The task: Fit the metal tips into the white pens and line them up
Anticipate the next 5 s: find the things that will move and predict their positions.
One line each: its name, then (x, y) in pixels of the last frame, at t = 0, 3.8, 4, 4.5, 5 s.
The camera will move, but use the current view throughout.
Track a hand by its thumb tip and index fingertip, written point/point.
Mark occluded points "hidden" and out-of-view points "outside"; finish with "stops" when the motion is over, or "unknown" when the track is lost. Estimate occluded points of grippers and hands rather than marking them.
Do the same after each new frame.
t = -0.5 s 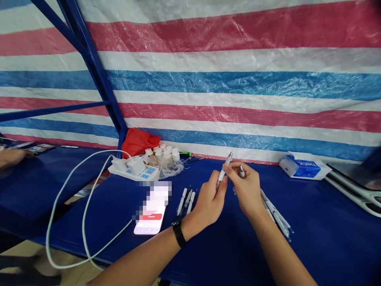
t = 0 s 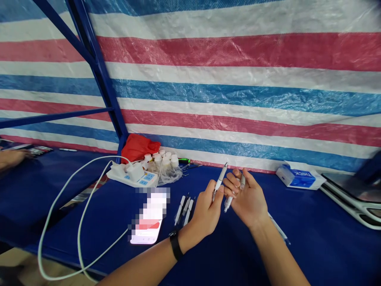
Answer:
white pen: (220, 180) hidden (257, 255) stops
white pen barrel with metal tip: (234, 194) (242, 204) (250, 189) (242, 192) (241, 205)
black pen refill: hidden (223, 206) (230, 180) (223, 182) (220, 184)
right hand: (240, 166)/(239, 175) (220, 196)/(222, 204) (228, 176)/(232, 189) (229, 180)/(224, 179) (244, 185)/(232, 186)

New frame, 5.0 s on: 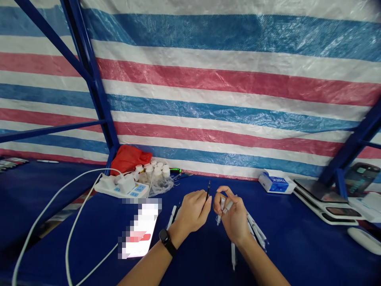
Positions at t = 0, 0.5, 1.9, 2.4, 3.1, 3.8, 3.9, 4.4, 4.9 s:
white pen barrel with metal tip: (224, 210) (210, 217) (212, 213) (216, 209) (219, 204) (231, 196) (236, 195) (225, 198) (228, 197)
black pen refill: (208, 192) (199, 188) (207, 191) (213, 195) (214, 200) stops
left hand: (209, 196)/(208, 208) (203, 194)/(211, 199) (212, 197)/(213, 206) (217, 202)/(220, 206) (216, 201)/(220, 201) (216, 201)/(214, 210) (216, 202)/(213, 210) stops
right hand: (227, 192)/(217, 193) (211, 202)/(202, 187) (213, 197)/(206, 184) (218, 193)/(210, 182) (222, 191)/(210, 195) (230, 184)/(221, 194) (233, 183)/(224, 193) (223, 186)/(216, 197) (226, 185)/(217, 196)

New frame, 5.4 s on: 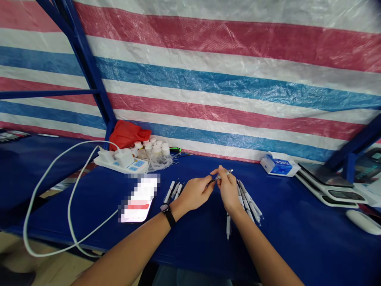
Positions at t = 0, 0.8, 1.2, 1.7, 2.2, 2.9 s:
white pen barrel with metal tip: (223, 176) (213, 174) (211, 175) (209, 176) (216, 174) (223, 173)
left hand: (212, 183)/(213, 189) (214, 179)/(220, 180) (216, 176)/(212, 186) (211, 177)/(213, 179) (208, 182)/(211, 171) (211, 181)/(216, 168)
right hand: (218, 164)/(209, 175) (209, 170)/(205, 164) (212, 168)/(209, 168) (212, 170)/(208, 169) (212, 167)/(219, 177) (222, 169)/(222, 174)

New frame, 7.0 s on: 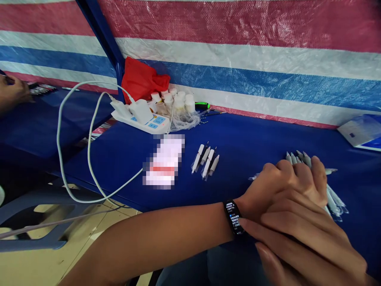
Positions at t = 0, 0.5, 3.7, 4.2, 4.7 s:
left hand: (296, 181)/(336, 171) (300, 179)/(344, 167) (307, 162)/(319, 136) (312, 168)/(322, 145) (302, 161)/(320, 136)
right hand: (252, 228)/(238, 225) (252, 238)/(236, 230) unknown

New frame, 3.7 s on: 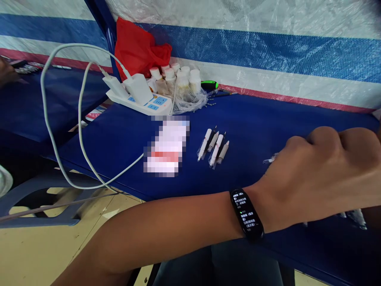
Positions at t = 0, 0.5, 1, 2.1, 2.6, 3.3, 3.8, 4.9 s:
white pen: hidden hidden (319, 203) (319, 203) (319, 203) (319, 203) (329, 188) (328, 183)
white pen barrel with metal tip: hidden hidden hidden outside outside (300, 187) (302, 189) (323, 184)
left hand: (371, 147)/(379, 113) (375, 156)/(380, 126) (350, 146)/(379, 114) (326, 144)/(354, 108) (324, 147)/(359, 106) (302, 151)/(310, 134) (301, 156)/(302, 154) (322, 169)/(323, 168)

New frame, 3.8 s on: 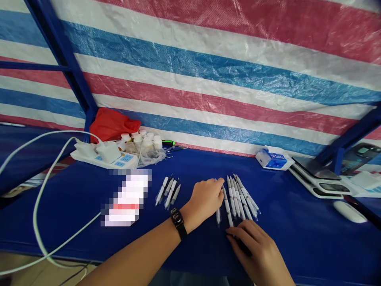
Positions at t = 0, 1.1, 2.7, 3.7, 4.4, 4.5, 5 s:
white pen barrel with metal tip: (218, 211) (226, 205) (220, 203) stops
bunch of white and grey pen parts: (171, 192) (171, 192) (200, 180) (154, 149) (183, 166) (190, 171) (185, 170)
black pen refill: (165, 190) (165, 190) (165, 190) (165, 190) (197, 202) (202, 204) (205, 157)
left hand: (218, 189)/(220, 188) (227, 196)/(230, 195) (202, 182)/(199, 190) (154, 150)/(157, 146) (188, 164)/(182, 171) (194, 169)/(185, 178) (190, 166)/(181, 177)
right hand: (233, 232)/(226, 233) (253, 225)/(251, 209) (235, 206)/(230, 200) (174, 193)/(168, 188) (186, 193)/(183, 187) (186, 189)/(186, 186) (216, 150)/(226, 154)

